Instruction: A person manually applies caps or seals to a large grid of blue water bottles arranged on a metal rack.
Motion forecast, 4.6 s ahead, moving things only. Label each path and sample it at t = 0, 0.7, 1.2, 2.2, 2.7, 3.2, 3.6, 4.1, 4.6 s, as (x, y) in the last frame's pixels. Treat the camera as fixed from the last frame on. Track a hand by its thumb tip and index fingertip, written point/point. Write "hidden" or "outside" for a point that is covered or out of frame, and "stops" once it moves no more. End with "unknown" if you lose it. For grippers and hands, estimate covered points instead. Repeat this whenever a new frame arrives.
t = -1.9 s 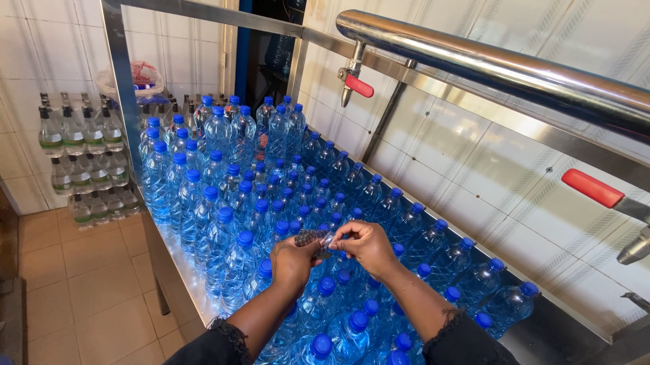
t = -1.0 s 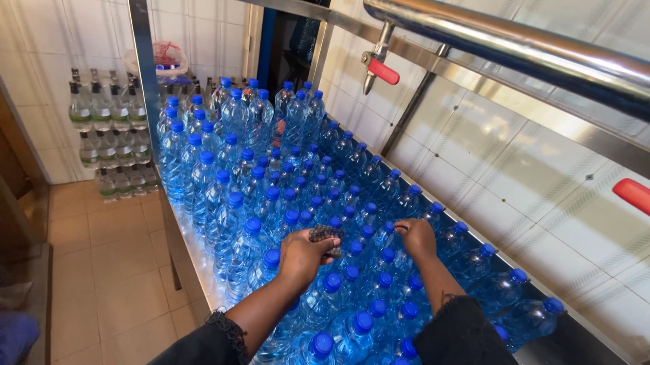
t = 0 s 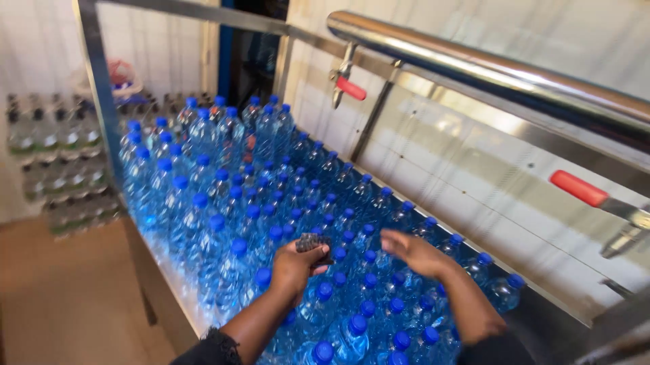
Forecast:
bundle of clear printed plastic seals: (313, 245) (338, 363) (307, 354) (327, 267) (349, 268) (351, 270) (349, 269) (343, 262) (333, 258)
clear plastic cap seal: hidden hidden outside (368, 306) hidden hidden hidden hidden hidden
left hand: (328, 249)/(323, 245) outside outside (336, 268)/(336, 265) (366, 272)/(363, 270) (367, 276)/(363, 278) (359, 281)/(355, 276) (352, 269)/(347, 266) (349, 263)/(345, 261)
right hand: (383, 243)/(379, 235) outside outside (372, 303)/(367, 302) (362, 288)/(370, 275) (372, 280)/(369, 288) (379, 292)/(369, 280) (369, 278)/(366, 272) (365, 302)/(364, 265)

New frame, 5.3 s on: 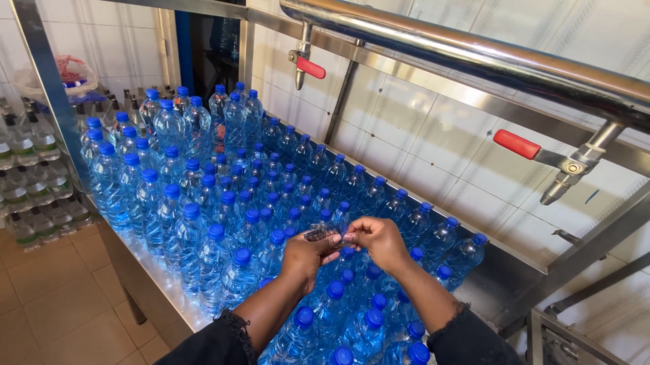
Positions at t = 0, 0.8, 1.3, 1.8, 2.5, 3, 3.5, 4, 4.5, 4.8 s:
bundle of clear printed plastic seals: (320, 234) (321, 239) (311, 240) (310, 245) (323, 241) (327, 240) (331, 245) stops
clear plastic cap seal: (340, 240) (341, 244) (351, 228) hidden hidden hidden hidden hidden hidden hidden
clear plastic cap seal: hidden hidden hidden hidden (343, 242) (347, 247) (352, 247) (365, 219) hidden hidden
left hand: (341, 237)/(335, 235) (333, 246)/(331, 247) (330, 246)/(327, 244) (329, 245)/(325, 247) (345, 242)/(345, 241) (342, 243)/(339, 249) (344, 249)/(339, 258) (342, 251)/(342, 252) (341, 247)/(342, 253) (341, 245)/(341, 250)
right hand: (345, 236)/(347, 234) (350, 246)/(342, 239) (353, 227)/(350, 222) (338, 247)/(341, 220) (343, 240)/(346, 242) (350, 252)/(349, 250) (367, 242)/(350, 239) (368, 215)/(364, 214) (353, 233)/(360, 210) (358, 229)/(360, 207)

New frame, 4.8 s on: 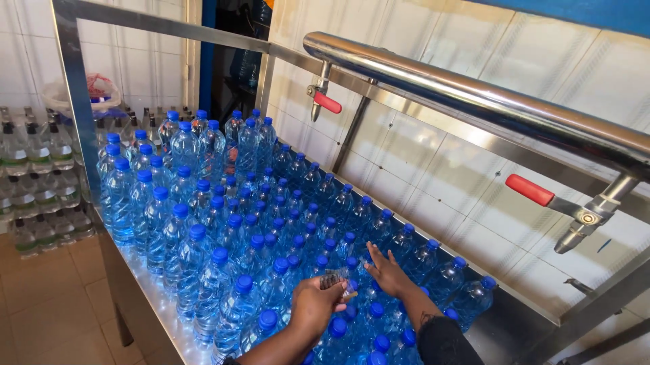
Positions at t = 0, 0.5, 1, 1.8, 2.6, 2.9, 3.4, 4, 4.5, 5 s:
bundle of clear printed plastic seals: (334, 280) (332, 284) (333, 285) (332, 286) (335, 286) (356, 299) (372, 317) (340, 297) (343, 298) (366, 315)
clear plastic cap seal: hidden (350, 289) (352, 292) (375, 284) hidden hidden hidden hidden hidden hidden
clear plastic cap seal: hidden hidden hidden hidden hidden (371, 316) (391, 343) (375, 306) hidden hidden
left hand: (347, 281)/(347, 286) (352, 289)/(348, 289) (348, 291)/(346, 296) (352, 289)/(344, 295) (351, 288)/(347, 284) (375, 307)/(373, 307) (389, 334)/(389, 332) (351, 292)/(355, 296) (351, 296)/(355, 294) (383, 327)/(383, 324)
right hand: (363, 263)/(366, 241) (352, 296)/(353, 289) (357, 297)/(358, 293) (380, 279)/(376, 277) (378, 286)/(381, 260) (371, 318)/(375, 313) (391, 355)/(391, 349) (371, 304)/(370, 303) (373, 327)/(368, 296) (389, 325)/(386, 330)

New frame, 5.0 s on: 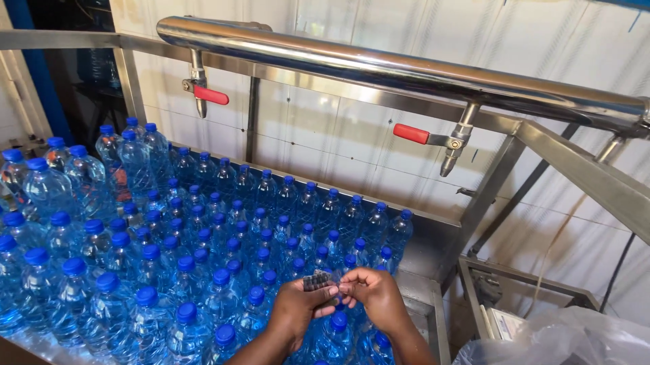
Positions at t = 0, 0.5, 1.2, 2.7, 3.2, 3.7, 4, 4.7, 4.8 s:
bundle of clear printed plastic seals: (319, 283) (317, 284) (308, 273) (304, 275) (297, 276) (296, 264) (299, 259) (303, 265) (302, 265)
clear plastic cap seal: hidden hidden hidden hidden hidden hidden (317, 255) (354, 255) (359, 254)
left hand: (336, 286)/(335, 284) (332, 287)/(330, 279) (311, 269)/(317, 267) (316, 269)/(314, 270) (304, 267)/(305, 267) (303, 259)/(303, 259) (310, 255)/(317, 252) (318, 262)/(316, 261) (317, 262)/(316, 261)
right hand: (340, 283)/(339, 287) (362, 279)/(344, 271) (348, 302)/(329, 292) (337, 227)/(334, 225) (327, 224)/(325, 219) (331, 231)/(333, 210) (315, 255)/(318, 251) (355, 246)/(349, 246) (362, 252)/(358, 248)

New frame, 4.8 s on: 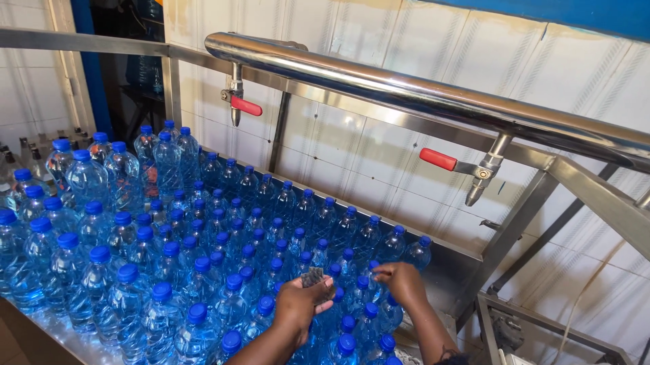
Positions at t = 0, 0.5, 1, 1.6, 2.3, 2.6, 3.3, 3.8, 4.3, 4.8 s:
clear plastic cap seal: hidden hidden hidden (341, 290) (376, 261) hidden hidden hidden hidden hidden
clear plastic cap seal: hidden hidden hidden hidden hidden hidden (339, 288) (344, 286) (347, 294) (401, 275)
left hand: (330, 278)/(329, 278) (321, 280)/(330, 278) (333, 282)/(333, 283) (337, 286)/(336, 288) (314, 273)/(320, 273) (315, 277)/(323, 275) (339, 290)/(340, 287) (339, 289)/(339, 287) (339, 293)/(337, 290) (329, 279)/(331, 277)
right hand: (376, 274)/(372, 270) (365, 275)/(357, 261) (348, 286)/(345, 274) (346, 285)/(343, 287) (370, 257)/(373, 255) (364, 269)/(366, 253) (341, 284)/(339, 289) (346, 281)/(343, 287) (361, 287)/(345, 285) (402, 272)/(400, 270)

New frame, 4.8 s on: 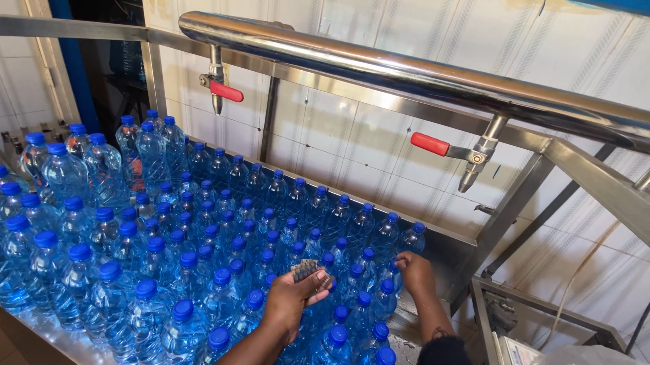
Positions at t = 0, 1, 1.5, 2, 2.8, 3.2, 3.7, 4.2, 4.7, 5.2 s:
bundle of clear printed plastic seals: (308, 274) (303, 274) (302, 274) (304, 277) (333, 284) (328, 291) (327, 286) (346, 294) (332, 294) (319, 289)
clear plastic cap seal: hidden hidden hidden hidden (352, 299) (391, 289) hidden hidden hidden hidden
clear plastic cap seal: hidden hidden hidden hidden hidden hidden hidden (364, 303) (375, 295) (365, 299)
left hand: (322, 271)/(324, 269) (317, 272)/(319, 270) (316, 271)/(317, 269) (316, 274)/(318, 272) (348, 294)/(349, 293) (331, 279)/(341, 285) (335, 282)/(337, 280) (366, 303)/(366, 300) (348, 296)/(347, 294) (325, 282)/(328, 281)
right hand: (397, 261)/(395, 258) (391, 273)/(387, 260) (348, 250)/(344, 231) (337, 248)/(338, 224) (362, 299)/(346, 289) (399, 288)/(393, 285) (390, 290)/(385, 273) (365, 301)/(362, 307) (395, 297)/(377, 286) (361, 292)/(361, 286)

